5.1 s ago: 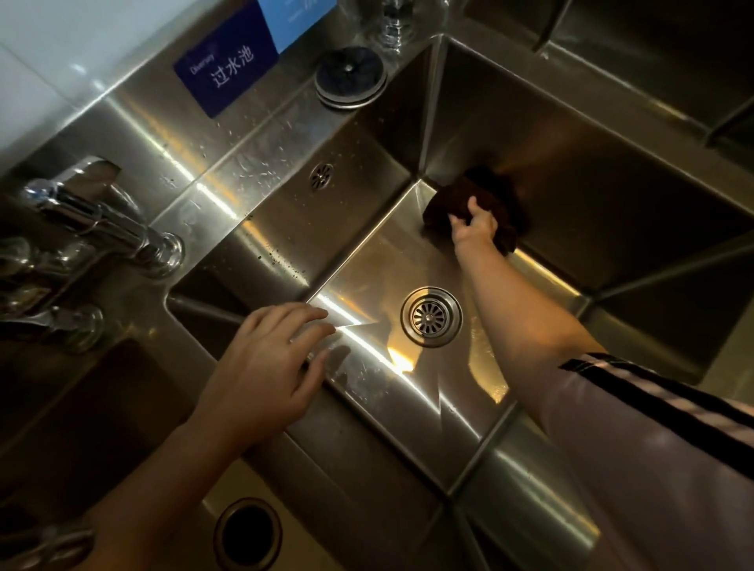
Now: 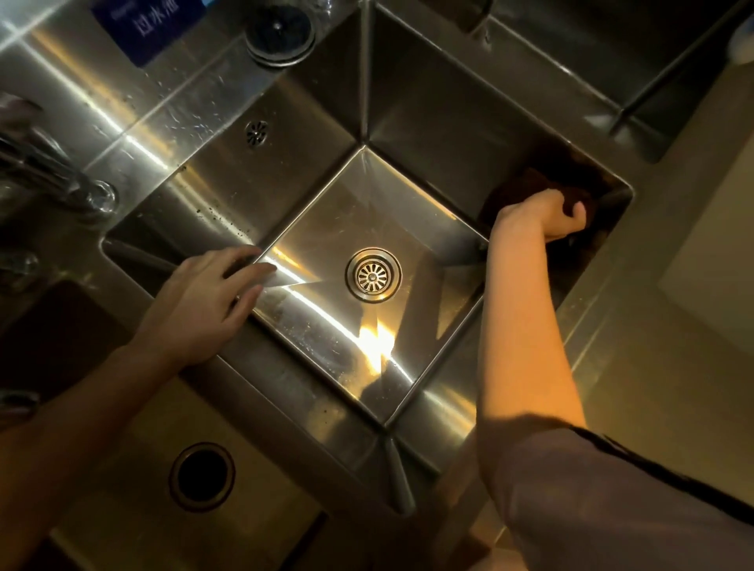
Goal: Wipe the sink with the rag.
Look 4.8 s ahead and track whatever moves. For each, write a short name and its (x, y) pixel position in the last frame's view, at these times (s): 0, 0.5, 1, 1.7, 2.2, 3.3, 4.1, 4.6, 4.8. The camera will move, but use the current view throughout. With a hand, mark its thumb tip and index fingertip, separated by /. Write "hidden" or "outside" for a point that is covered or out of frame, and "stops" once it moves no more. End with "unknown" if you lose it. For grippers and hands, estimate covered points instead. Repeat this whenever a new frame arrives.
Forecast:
dark brown rag: hidden hidden (399, 167) (335, 110) (363, 89) (330, 167) (325, 127) (327, 115) (307, 121)
left hand: (258, 288)/(269, 266) (258, 289)/(269, 274) (254, 288)/(264, 273) (255, 290)/(261, 277) (255, 291)/(261, 276) (255, 289)/(265, 272) (256, 288)/(261, 275) (253, 287)/(259, 277) (253, 288)/(257, 281)

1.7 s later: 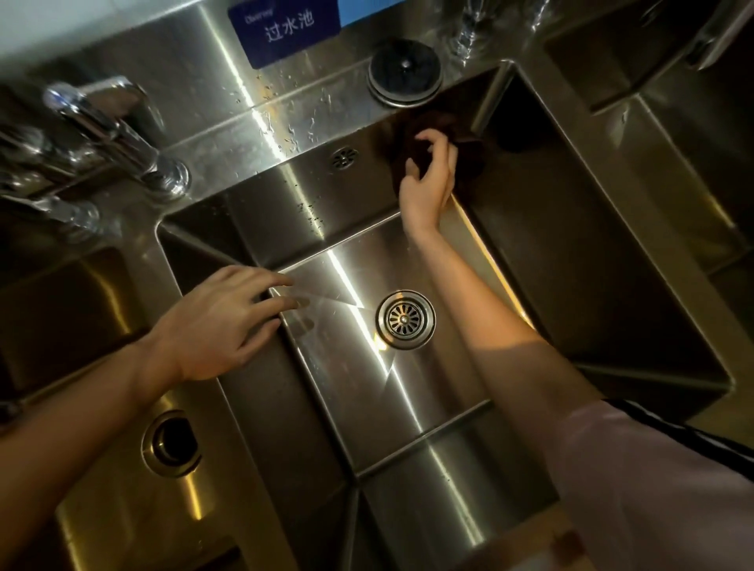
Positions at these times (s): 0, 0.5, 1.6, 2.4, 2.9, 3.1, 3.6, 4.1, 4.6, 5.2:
dark brown rag: (431, 159) (470, 145) (406, 202) (415, 172) (421, 163) (398, 165) (350, 187) (328, 237) (332, 244) (299, 257)
left hand: (279, 323)/(292, 304) (279, 323)/(293, 303) (279, 323)/(298, 302) (280, 323)/(293, 303) (278, 320)/(291, 304) (278, 321)/(287, 308) (279, 325)/(288, 319) (281, 321)/(286, 320) (279, 318)/(279, 320) (268, 339)/(269, 339)
right hand: (413, 183)/(417, 148) (458, 162)/(463, 130) (387, 221)/(395, 203) (396, 186)/(406, 156) (417, 167)/(429, 139) (379, 183)/(388, 152) (345, 207)/(347, 182) (304, 258)/(306, 238) (329, 254)/(333, 237) (294, 255)/(298, 244)

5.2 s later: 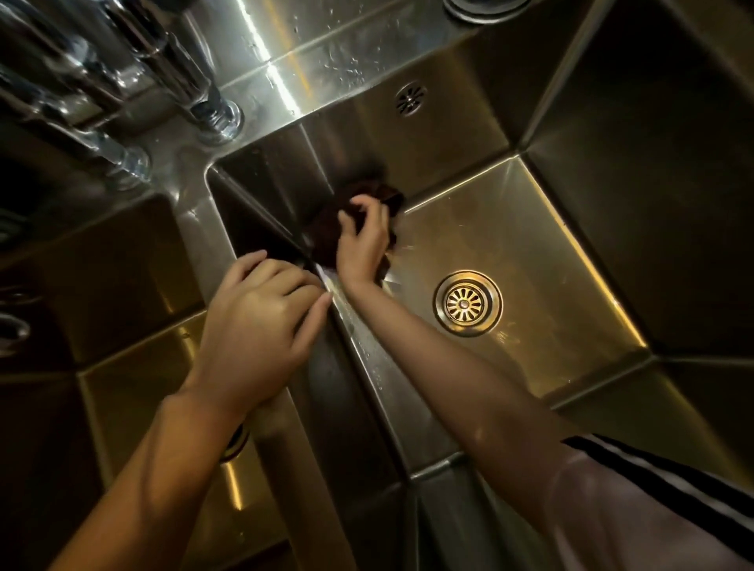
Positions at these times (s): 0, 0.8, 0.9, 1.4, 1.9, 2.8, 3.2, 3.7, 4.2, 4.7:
dark brown rag: (353, 224) (322, 211) (335, 202) (306, 177) (360, 140) (386, 233) (414, 216) (340, 276) (387, 329) (427, 384)
left hand: (326, 295)/(325, 301) (340, 305)/(333, 300) (340, 306)/(333, 300) (339, 304)/(333, 301) (343, 307)/(331, 305) (342, 303)/(329, 310) stops
right hand: (348, 221)/(353, 209) (310, 223)/(306, 205) (330, 205)/(330, 185) (279, 192)/(276, 156) (349, 153)/(349, 123) (402, 240)/(372, 230) (406, 255)/(406, 203) (342, 295)/(314, 267) (380, 368)/(373, 326) (401, 403)/(433, 366)

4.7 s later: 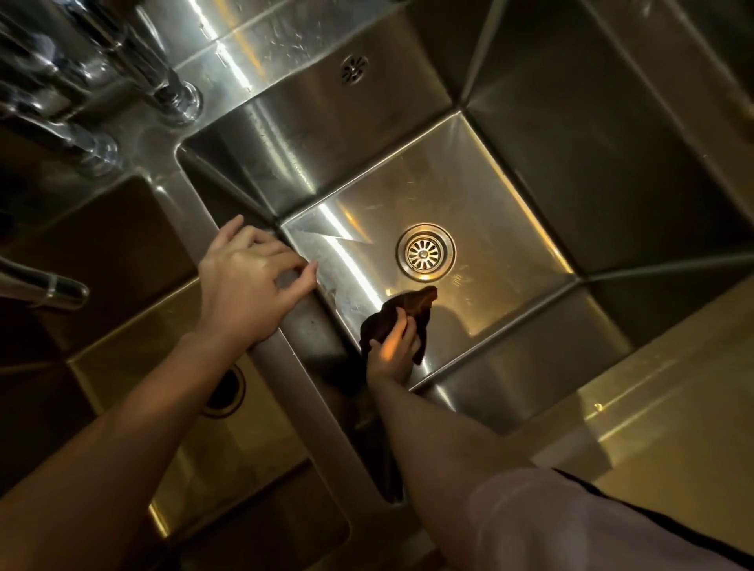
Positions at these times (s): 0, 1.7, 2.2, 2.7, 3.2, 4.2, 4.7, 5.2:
dark brown rag: (397, 326) (427, 342) (413, 276) (372, 340) (460, 302) (479, 192) (392, 202) (345, 235)
right hand: (376, 345)/(401, 310) (410, 345)/(444, 339) (412, 295)/(408, 260) (379, 366)/(359, 338) (470, 326)/(458, 295) (483, 197)/(474, 167) (381, 209)/(367, 183) (344, 246)/(326, 222)

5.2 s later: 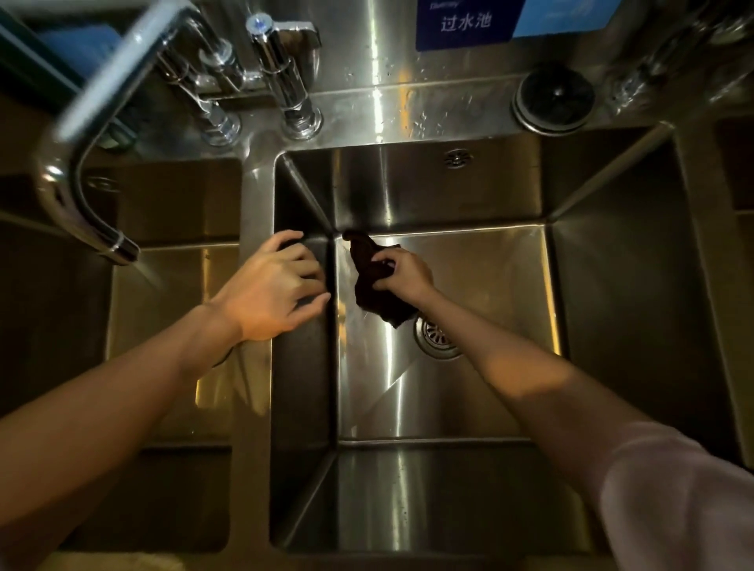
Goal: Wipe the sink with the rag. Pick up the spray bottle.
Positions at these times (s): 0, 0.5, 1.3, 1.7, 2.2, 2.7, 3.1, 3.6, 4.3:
dark brown rag: (379, 280) (413, 313) (545, 501) outside outside outside outside outside outside
left hand: (329, 291)/(319, 297) (324, 294)/(308, 295) (410, 358)/(416, 308) (547, 561)/(554, 473) outside outside outside outside outside
right hand: (373, 288)/(370, 260) (406, 317)/(427, 279) (546, 504)/(637, 479) outside unknown

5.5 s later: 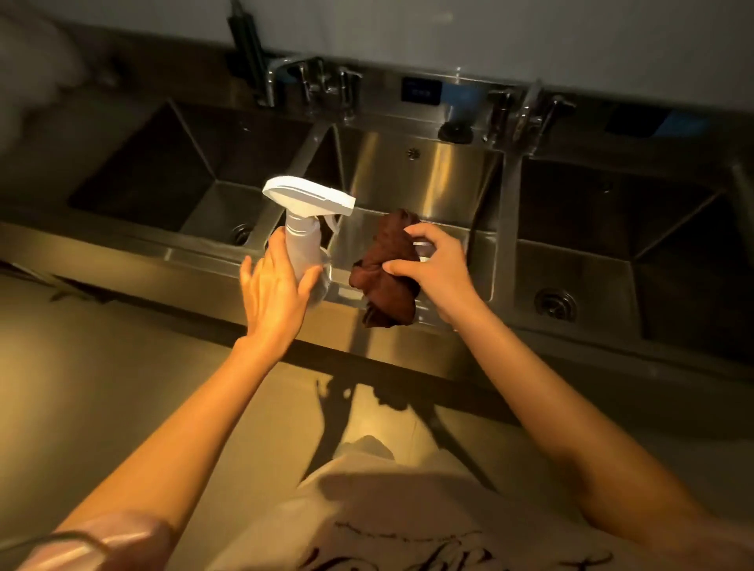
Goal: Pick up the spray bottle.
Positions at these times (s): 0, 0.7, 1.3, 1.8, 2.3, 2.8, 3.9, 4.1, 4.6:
dark brown rag: (386, 271) (193, 238) (99, 172) (11, 160) (9, 133) (41, 90) (52, 78) (58, 77) (45, 71)
white spray bottle: (304, 244) (114, 252) (19, 197) outside outside outside (65, 27) (81, 26) (88, 28)
left hand: (316, 264)/(280, 229) (134, 265)/(91, 250) (47, 210)/outside outside outside outside (67, 39)/(71, 18) (82, 38)/(88, 19) (88, 42)/(95, 18)
right hand: (382, 264)/(398, 232) (183, 230)/(191, 204) (98, 174)/(96, 145) (7, 159)/(15, 134) (6, 129)/(13, 106) (40, 88)/(51, 68) (55, 82)/(59, 61) (62, 81)/(65, 60) (47, 73)/(54, 56)

